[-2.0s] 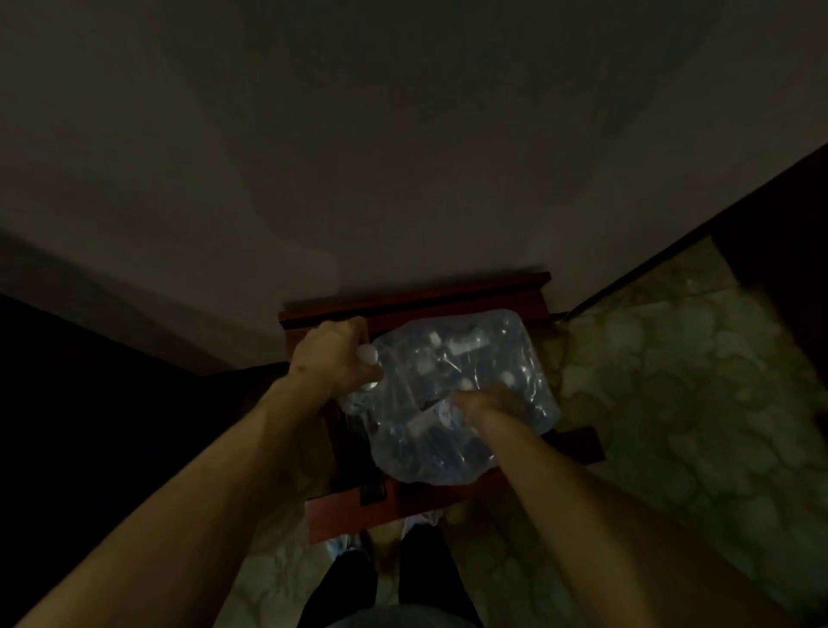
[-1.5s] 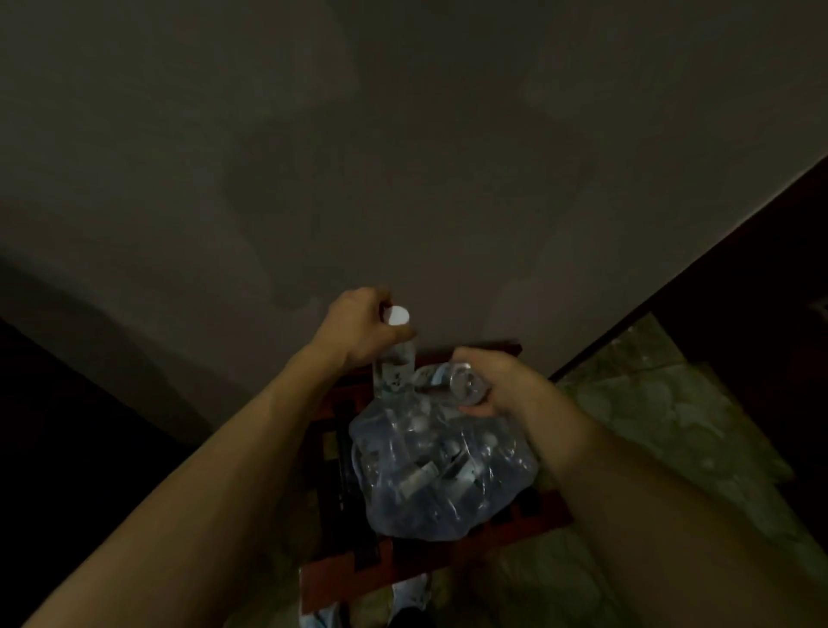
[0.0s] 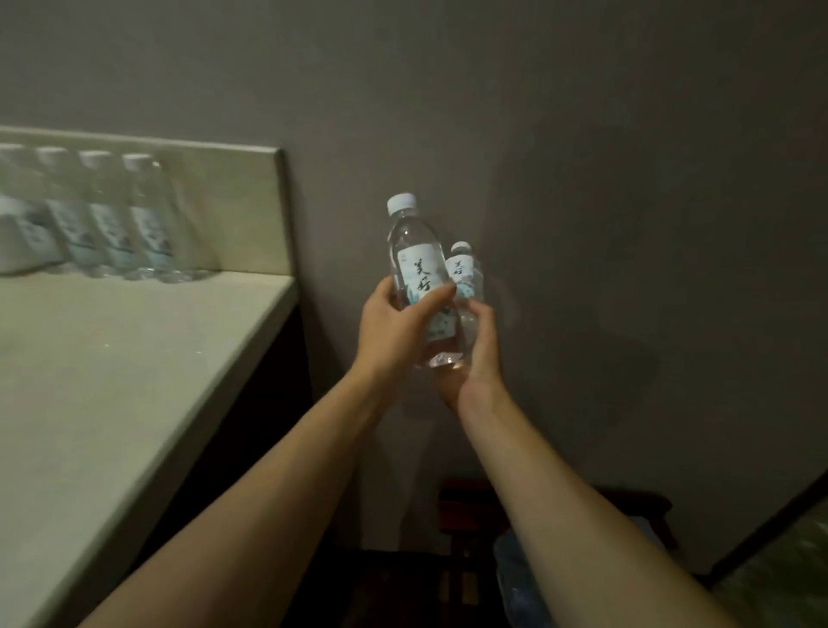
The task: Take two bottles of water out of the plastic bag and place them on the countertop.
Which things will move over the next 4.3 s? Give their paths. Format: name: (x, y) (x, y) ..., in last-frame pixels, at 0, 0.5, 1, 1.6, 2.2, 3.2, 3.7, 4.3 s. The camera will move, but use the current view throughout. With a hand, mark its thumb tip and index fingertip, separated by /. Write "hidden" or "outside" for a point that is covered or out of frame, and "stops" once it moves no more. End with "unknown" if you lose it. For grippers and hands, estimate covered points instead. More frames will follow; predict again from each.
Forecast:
clear water bottle with white cap: (424, 282) (229, 231) (170, 238) (156, 251) (179, 247) (204, 237) (204, 232) (201, 227)
clear water bottle with white cap: (464, 291) (328, 237) (260, 237) (217, 259) (232, 251) (224, 247) (233, 250) (231, 249)
left hand: (450, 294)/(431, 278) (254, 242)/(217, 232) (207, 261)/(153, 226) (177, 278)/(142, 233) (189, 272)/(170, 250) (209, 276)/(193, 278) (207, 272)/(198, 278) (199, 264)/(193, 275)
right hand: (459, 300)/(423, 296) (282, 261)/(302, 252) (213, 277)/(249, 259) (187, 304)/(204, 265) (194, 290)/(230, 266) (202, 285)/(228, 266) (208, 286)/(239, 268) (206, 286)/(237, 266)

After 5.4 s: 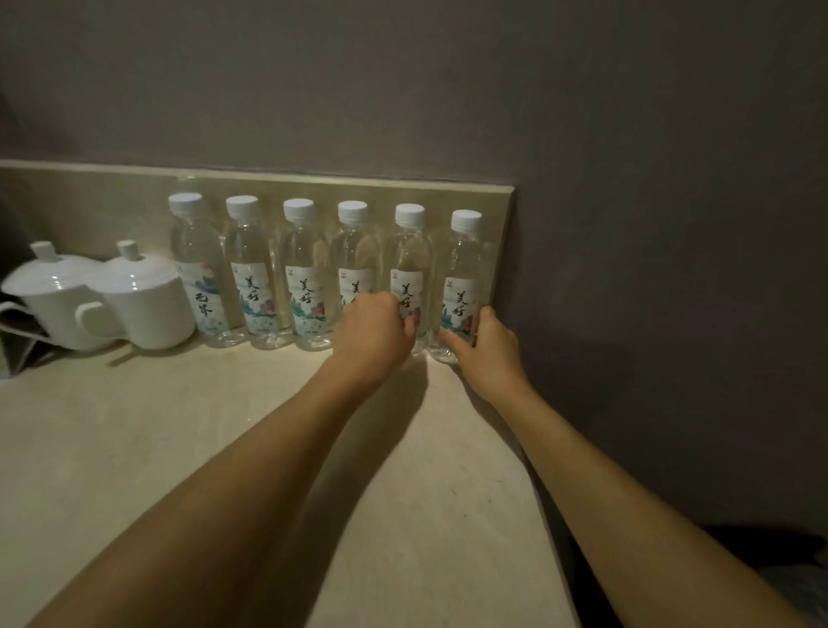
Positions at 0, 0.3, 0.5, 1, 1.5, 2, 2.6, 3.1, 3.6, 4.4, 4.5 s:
left hand: (414, 308)/(395, 326) (415, 312)/(392, 325) (416, 311)/(394, 329) (415, 310)/(394, 331) (417, 312)/(394, 331) (415, 311)/(392, 328) (407, 322)/(390, 342) (421, 340)/(408, 354) (524, 328)/(513, 358) outside outside
right hand: (441, 330)/(465, 319) (437, 322)/(466, 315) (436, 322)/(465, 314) (433, 323)/(462, 313) (435, 322)/(462, 314) (434, 322)/(460, 315) (432, 325)/(467, 315) (447, 327)/(474, 323) (572, 335)/(571, 347) outside outside

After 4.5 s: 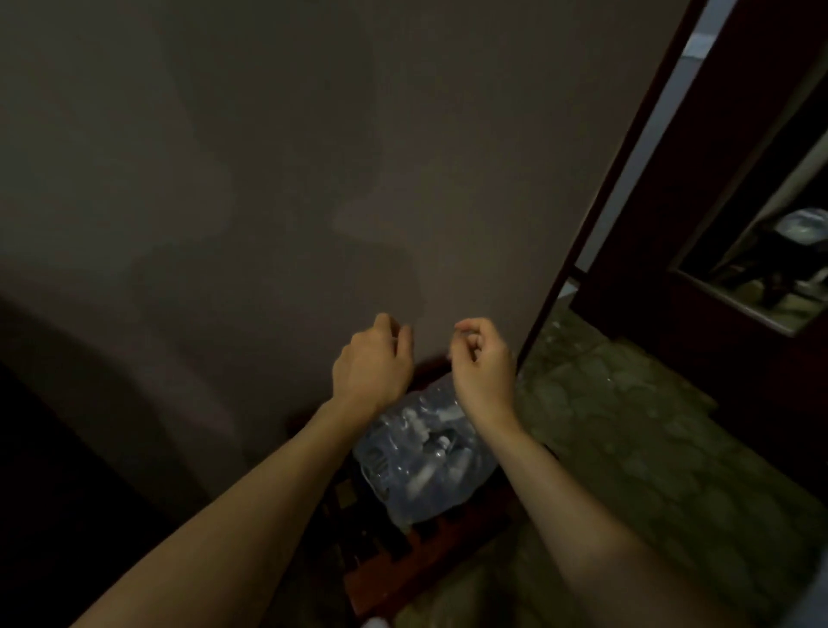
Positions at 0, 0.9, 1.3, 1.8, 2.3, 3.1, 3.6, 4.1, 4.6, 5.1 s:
clear water bottle with white cap: hidden hidden hidden hidden hidden (424, 406) (420, 358) (403, 283) (370, 273) (178, 267)
clear water bottle with white cap: hidden hidden hidden hidden hidden (444, 440) (445, 370) (437, 291) (417, 262) (262, 242)
left hand: (407, 319)/(398, 337) (447, 439)/(452, 450) (441, 461)/(429, 458) (433, 489)/(419, 486) (441, 475)/(426, 477) (426, 381)/(411, 413) (415, 333)/(410, 365) (412, 280)/(404, 301) (402, 323)/(364, 301) (246, 302)/(169, 295)
right hand: (456, 331)/(451, 331) (450, 435)/(441, 439) (442, 448)/(439, 457) (436, 459)/(441, 473) (442, 467)/(446, 473) (437, 421)/(439, 440) (438, 354)/(439, 372) (439, 280)/(427, 298) (412, 299)/(401, 280) (236, 287)/(265, 269)

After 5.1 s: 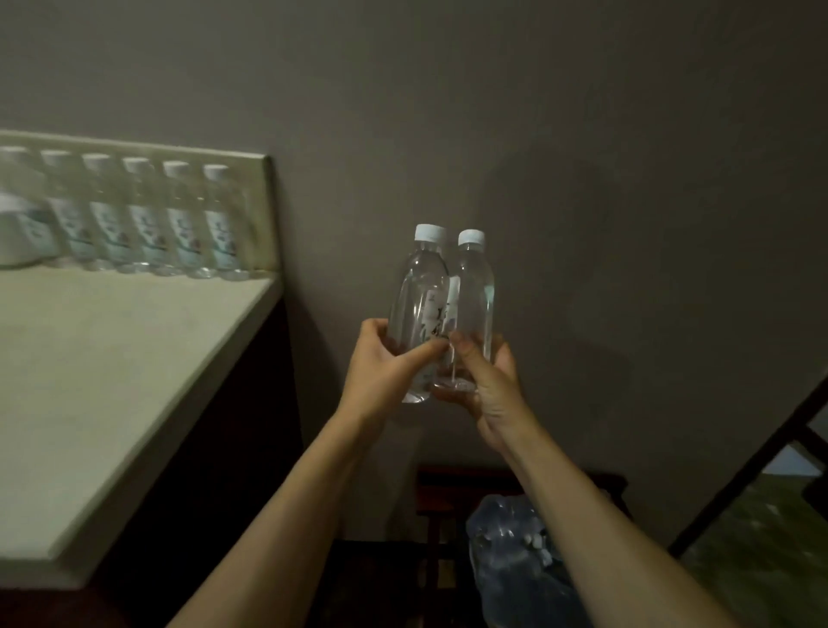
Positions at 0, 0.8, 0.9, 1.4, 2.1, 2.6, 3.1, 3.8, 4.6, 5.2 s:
clear water bottle with white cap: (419, 313) outside outside outside outside outside outside (8, 215) (15, 214) (16, 214)
clear water bottle with white cap: (467, 311) (71, 280) (41, 276) (23, 252) (23, 234) (35, 234) (51, 229) (71, 225) (77, 223) (80, 223)
left hand: (447, 342)/(407, 327) outside outside outside outside (19, 277)/(13, 258) (35, 268)/(28, 252) (37, 263)/(30, 252) (45, 264)/(39, 253) (47, 265)/(40, 252)
right hand: (450, 331)/(460, 328) (16, 325)/(76, 299) outside/(53, 289) outside/(42, 251) (6, 266)/(33, 236) (8, 271)/(71, 254) (27, 262)/(85, 248) (52, 258)/(104, 244) (59, 257)/(106, 245) (59, 262)/(112, 243)

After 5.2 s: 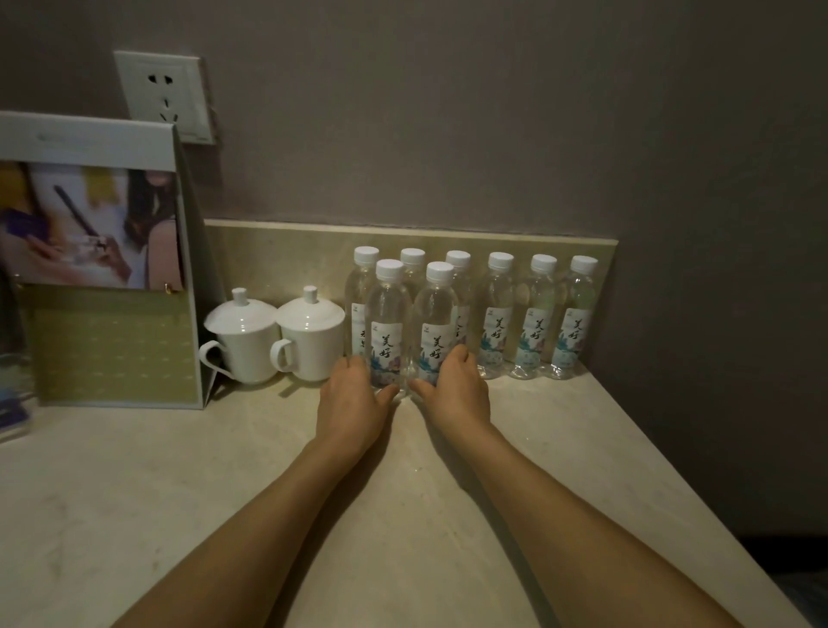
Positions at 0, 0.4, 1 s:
left hand: (395, 382)/(371, 364) (394, 381)/(373, 363) (443, 380)/(423, 411)
right hand: (411, 378)/(453, 349) (411, 378)/(455, 349) (469, 366)/(497, 348)

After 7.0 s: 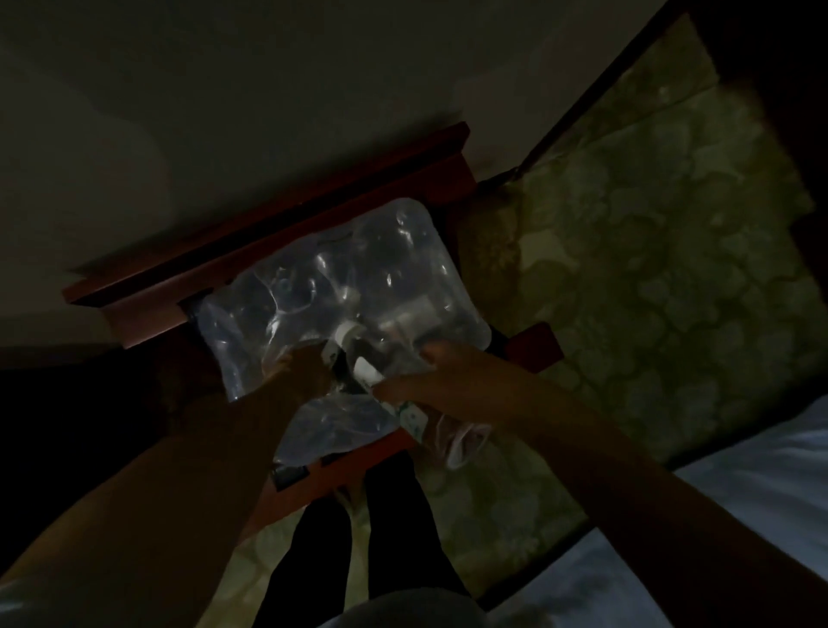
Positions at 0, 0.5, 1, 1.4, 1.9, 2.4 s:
clear water bottle with white cap: hidden (345, 351) (271, 369) outside hidden hidden
clear water bottle with white cap: (409, 392) (426, 353) (361, 300) outside hidden hidden
right hand: (373, 385)/(395, 379) (387, 348)/(412, 327) (288, 283)/(352, 269) unknown

